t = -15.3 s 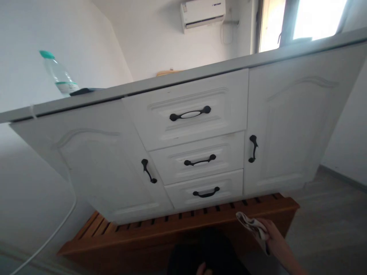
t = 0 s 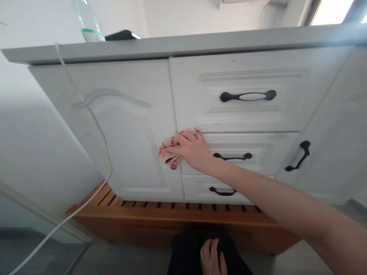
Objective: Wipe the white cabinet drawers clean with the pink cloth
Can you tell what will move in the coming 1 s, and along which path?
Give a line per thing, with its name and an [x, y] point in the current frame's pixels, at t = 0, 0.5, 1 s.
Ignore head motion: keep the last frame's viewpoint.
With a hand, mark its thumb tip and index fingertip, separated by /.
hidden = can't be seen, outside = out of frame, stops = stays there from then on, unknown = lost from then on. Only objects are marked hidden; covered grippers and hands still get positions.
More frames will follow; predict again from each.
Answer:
pink patterned cloth: [175, 149] [256, 154] [200, 150]
right hand: [176, 151]/[170, 151] [268, 155]/[252, 152] [213, 149]/[200, 142]

